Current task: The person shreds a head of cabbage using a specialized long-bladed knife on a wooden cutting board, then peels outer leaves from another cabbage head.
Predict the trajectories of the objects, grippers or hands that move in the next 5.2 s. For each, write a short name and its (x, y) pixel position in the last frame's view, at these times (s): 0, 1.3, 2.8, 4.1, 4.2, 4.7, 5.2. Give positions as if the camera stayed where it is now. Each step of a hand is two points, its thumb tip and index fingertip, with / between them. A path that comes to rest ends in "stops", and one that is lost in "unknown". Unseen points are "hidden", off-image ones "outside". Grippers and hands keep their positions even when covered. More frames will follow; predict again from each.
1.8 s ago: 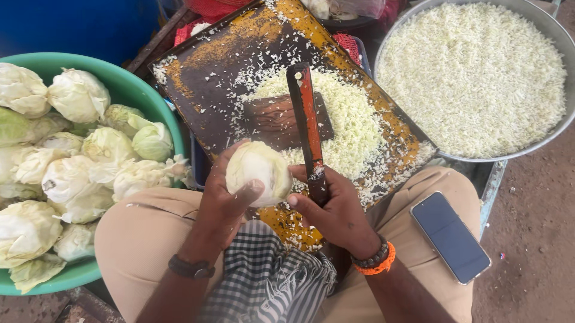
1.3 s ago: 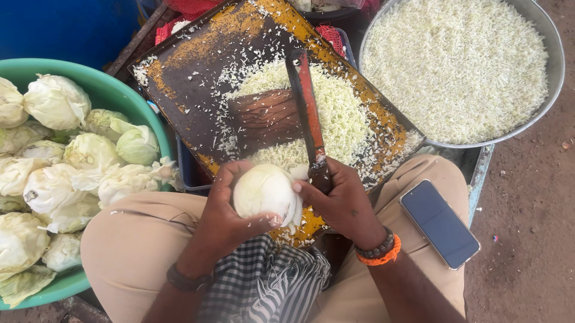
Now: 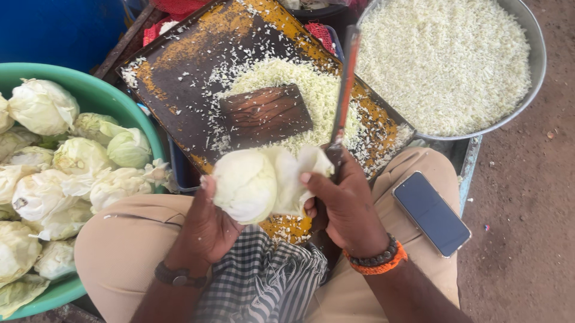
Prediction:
pale cabbage head: (244, 186) (257, 187) (281, 210) (262, 187) stops
long red and black knife: (342, 103) (351, 128) (387, 106) (338, 125) (320, 128) (302, 130) (363, 113)
bunch of torn cabbage leaves: hidden hidden (328, 177) (308, 191) (303, 185) (302, 187) (322, 178)
left hand: (206, 177)/(248, 159) (258, 208)/(243, 160) (271, 226)/(281, 177) (254, 204)/(245, 163) (262, 208)/(244, 163) (279, 218)/(248, 167) (243, 193)/(250, 166)
right hand: (303, 179)/(309, 159) (331, 204)/(337, 196) (348, 176)/(350, 168) (307, 187)/(312, 183) (297, 195)/(304, 187) (303, 200)/(308, 197) (323, 181)/(324, 179)

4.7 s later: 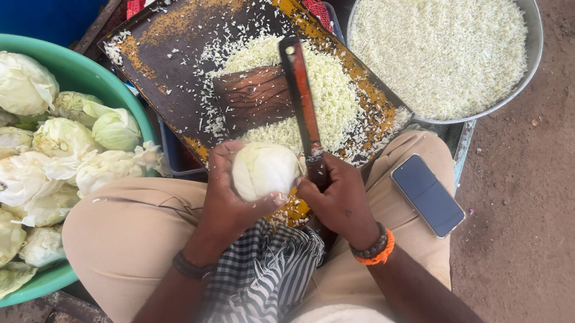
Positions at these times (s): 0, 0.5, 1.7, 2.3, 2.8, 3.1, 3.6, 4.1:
pale cabbage head: (265, 171) (263, 170) (254, 179) (268, 178) (272, 183) (270, 176) (234, 160) (253, 167)
long red and black knife: (303, 108) (367, 90) (435, 81) (349, 93) (360, 91) (388, 83) (399, 85) (342, 102)
bunch of torn cabbage leaves: (302, 167) (324, 158) (346, 156) (318, 163) (319, 166) (326, 161) (334, 151) (306, 171)
left hand: (281, 199)/(247, 146) (241, 173)/(247, 145) (212, 160)/(251, 150) (251, 192)/(257, 144) (253, 195)/(263, 148) (280, 206)/(264, 145) (217, 165)/(221, 131) (243, 176)/(241, 140)
right hand: (303, 181)/(308, 178) (324, 161)/(325, 159) (356, 152)/(368, 142) (313, 180)/(324, 143) (311, 174)/(324, 151) (324, 162)/(333, 144) (337, 149)/(349, 133) (297, 176)/(310, 151)

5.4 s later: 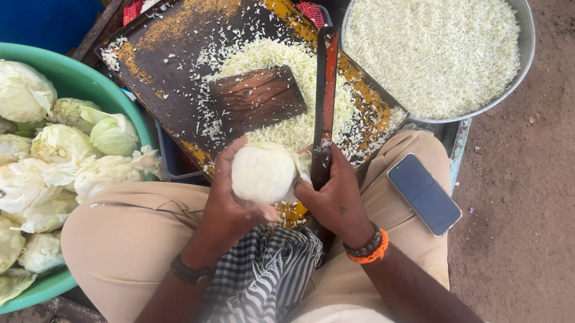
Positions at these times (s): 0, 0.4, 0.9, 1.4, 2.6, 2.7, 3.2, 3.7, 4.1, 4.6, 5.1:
pale cabbage head: (263, 173) (264, 175) (244, 168) (215, 151) (275, 196) (277, 198) (279, 200) (264, 183) (269, 188) (271, 187) (262, 179)
long red and black knife: (325, 103) (331, 95) (377, 88) outside (326, 104) (329, 109) (326, 118) (332, 121) (324, 116) (355, 108) (313, 123)
bunch of torn cabbage leaves: (304, 167) (307, 167) (316, 166) (515, 124) (445, 141) stops
small cabbage leaf scraps: hidden hidden hidden hidden hidden hidden hidden (315, 190) (309, 195) (311, 185) (300, 174)
left hand: (272, 200)/(248, 142) (276, 203)/(249, 152) (213, 172)/(240, 146) (169, 151)/(208, 124) (277, 233)/(269, 166) (277, 237)/(272, 170) (281, 238)/(276, 173) (256, 203)/(250, 157) (272, 213)/(259, 165) (273, 208)/(261, 164) (259, 187)/(249, 163)
right hand: (297, 181)/(304, 156) (310, 176)/(314, 154) (324, 162)/(334, 143) (531, 127)/(568, 116) (305, 176)/(309, 175) (308, 179)/(312, 173) (311, 187)/(312, 177) (332, 170)/(313, 170) (310, 193)/(310, 177) (321, 181)/(327, 172) (284, 203)/(299, 176)

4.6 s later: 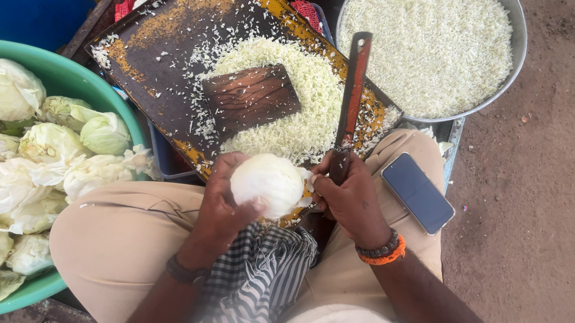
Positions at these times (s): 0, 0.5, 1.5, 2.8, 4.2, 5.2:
pale cabbage head: (267, 185) (258, 177) (269, 179) (237, 173) (256, 168) (253, 169)
long red and black knife: (350, 106) (309, 121) (332, 122) (487, 105) (334, 117) (335, 116)
small cabbage leaf scraps: (307, 182) (296, 171) (306, 159) (457, 136) hidden hidden
left hand: (269, 205)/(258, 162) (255, 184)/(245, 161) (270, 199)/(251, 164) (200, 172)/(237, 154) (242, 181)/(235, 141) (246, 183)/(236, 152)
right hand: (317, 179)/(322, 170) (280, 200)/(295, 174) (297, 189)/(304, 175) (455, 143)/(460, 134) (305, 186)/(302, 153) (282, 187)/(296, 182)

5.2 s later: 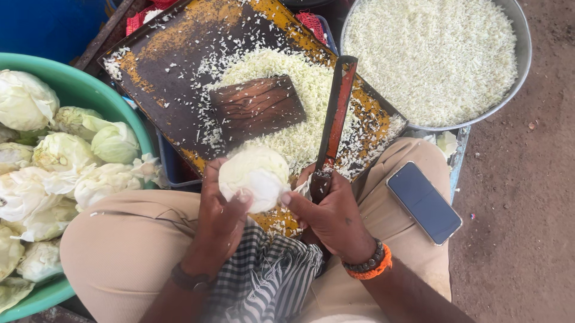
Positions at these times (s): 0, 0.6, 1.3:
pale cabbage head: (254, 179) (208, 165) (220, 144)
long red and black knife: (334, 126) outside (549, 140)
left hand: (247, 192)/(238, 161) (169, 168)/(203, 135) (219, 163)/(207, 127)
right hand: (283, 196)/(297, 191) (500, 152)/(515, 147) (511, 153)/(534, 138)

